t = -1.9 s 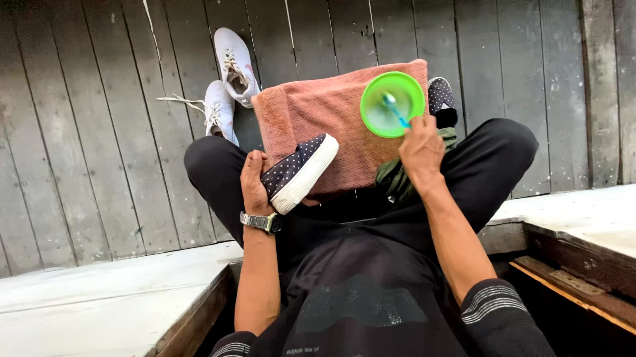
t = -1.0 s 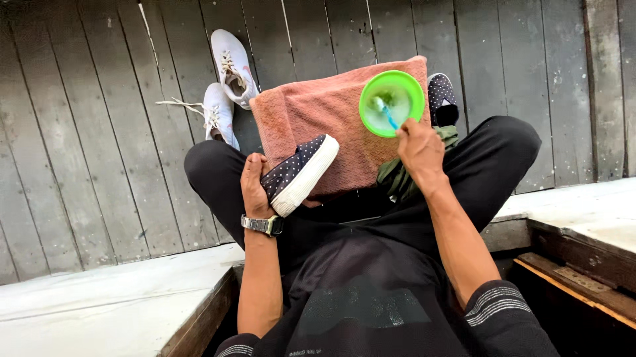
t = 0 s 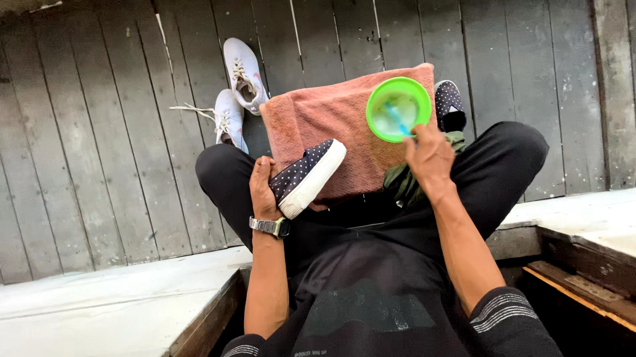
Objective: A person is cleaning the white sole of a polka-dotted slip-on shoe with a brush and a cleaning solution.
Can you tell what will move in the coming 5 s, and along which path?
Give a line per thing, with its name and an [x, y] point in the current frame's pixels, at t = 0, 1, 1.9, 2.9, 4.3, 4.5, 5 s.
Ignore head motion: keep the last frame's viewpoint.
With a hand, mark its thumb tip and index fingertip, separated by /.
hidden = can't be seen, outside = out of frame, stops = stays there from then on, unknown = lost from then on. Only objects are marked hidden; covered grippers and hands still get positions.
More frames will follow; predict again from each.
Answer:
blue toothbrush: [400, 123] [411, 119] [394, 142] [352, 171] [336, 185] [336, 189] [342, 186]
right hand: [406, 140]/[412, 136] [418, 142]/[415, 142] [401, 161]/[404, 161] [361, 185]/[358, 186] [350, 201]/[349, 199] [350, 204]/[349, 203] [353, 198]/[352, 198]

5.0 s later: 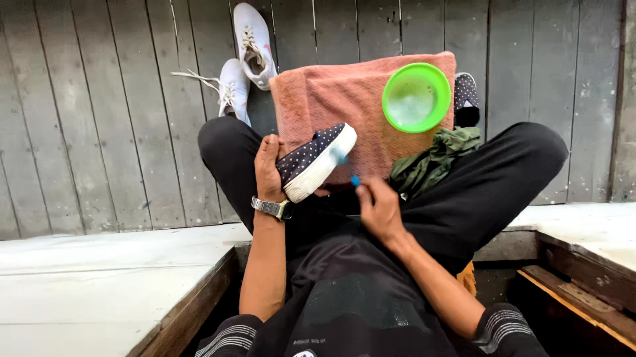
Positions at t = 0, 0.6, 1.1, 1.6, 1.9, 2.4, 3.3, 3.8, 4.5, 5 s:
navy polka-dot slip-on shoe: [316, 162] [315, 160] [316, 157] [322, 153] [328, 153] [336, 149] stops
blue toothbrush: [349, 172] [339, 179] [349, 171] [344, 185] [354, 177] [358, 180] [369, 166] [363, 171] [366, 165] [368, 163]
left hand: [273, 138]/[282, 142] [271, 135]/[279, 141] [275, 130]/[282, 135] [283, 123]/[292, 130] [294, 122]/[301, 129] [300, 113]/[308, 120] [299, 107]/[307, 114] stops
right hand: [359, 186]/[358, 185] [352, 196]/[349, 195] [362, 190]/[360, 188] [358, 205]/[358, 200] [369, 198]/[369, 192] [377, 201]/[378, 197] [386, 185]/[387, 179] [384, 188]/[384, 182] [385, 185]/[388, 178] [388, 181]/[391, 176]

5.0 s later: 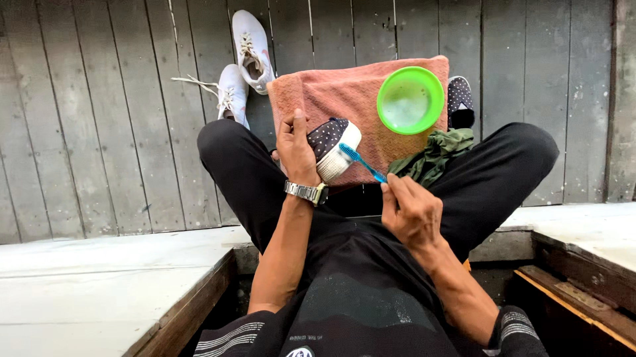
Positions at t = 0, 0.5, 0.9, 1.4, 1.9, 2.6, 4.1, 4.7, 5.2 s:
navy polka-dot slip-on shoe: [333, 148] [334, 149] [333, 150] [335, 148] [334, 150] [321, 157] [314, 162] stops
blue toothbrush: [365, 166] [365, 168] [354, 179] [356, 174] [366, 172] [338, 194] [347, 176] [356, 163] [353, 169]
left hand: [297, 113]/[304, 119] [299, 111]/[307, 118] [296, 112]/[303, 119] [297, 114]/[304, 120] [294, 114]/[302, 120] [278, 130]/[287, 136] [268, 142]/[277, 146] stops
right hand: [384, 183]/[387, 177] [387, 184]/[387, 179] [377, 196]/[378, 187] [379, 191]/[381, 186] [385, 190]/[385, 187] [352, 208]/[352, 204] [358, 189]/[357, 190] [365, 177]/[366, 181] [361, 182]/[359, 183]

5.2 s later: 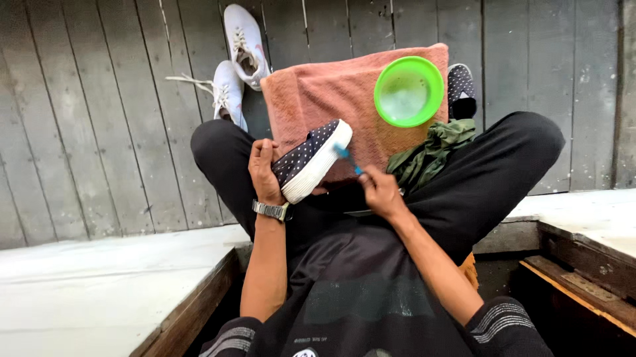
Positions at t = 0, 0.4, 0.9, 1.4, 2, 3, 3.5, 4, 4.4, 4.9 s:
blue toothbrush: [352, 164] [356, 155] [362, 149] [364, 146] [363, 144] [355, 159] [348, 164] [362, 145] [354, 155] [363, 142]
right hand: [360, 177]/[358, 178] [364, 171]/[362, 174] [368, 163]/[365, 166] [373, 160]/[368, 163] [373, 161]/[371, 165] [365, 172]/[363, 169] [359, 176]/[357, 173] [371, 159]/[369, 160] [364, 167]/[362, 167] [373, 158]/[368, 156]

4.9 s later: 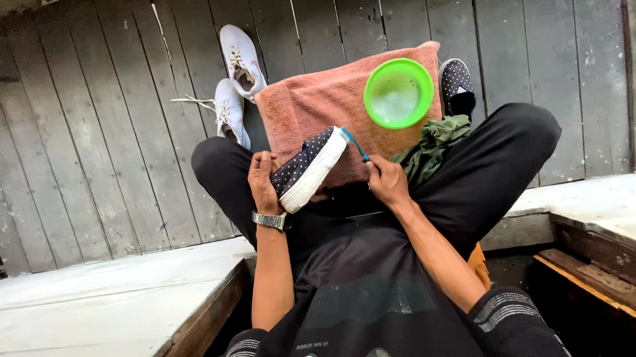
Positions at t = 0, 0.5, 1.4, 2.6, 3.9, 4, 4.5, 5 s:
blue toothbrush: [359, 148] [361, 144] [359, 151] [347, 170] [335, 187] [338, 179] [335, 191] [321, 208]
right hand: [369, 162]/[365, 161] [369, 159]/[365, 157] [368, 164]/[365, 165] [359, 184]/[358, 186] [347, 202]/[344, 201] [350, 197]/[344, 197] [347, 205]/[343, 202] [338, 223]/[335, 217]

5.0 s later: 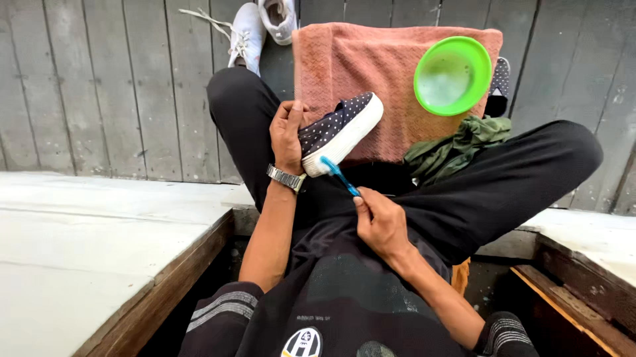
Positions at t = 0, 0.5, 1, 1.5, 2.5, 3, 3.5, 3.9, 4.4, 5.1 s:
blue toothbrush: [343, 179] [351, 167] [358, 165] [353, 166] [374, 147] [368, 151] [383, 139] [370, 152] [382, 142] [375, 155]
right hand: [357, 199]/[355, 192] [363, 187]/[363, 181] [366, 185]/[366, 180] [364, 183]/[359, 181] [383, 164]/[382, 174] [377, 167]/[375, 166] [388, 154]/[388, 160] [379, 167]/[378, 171] [389, 161]/[386, 162] [389, 171]/[377, 181]

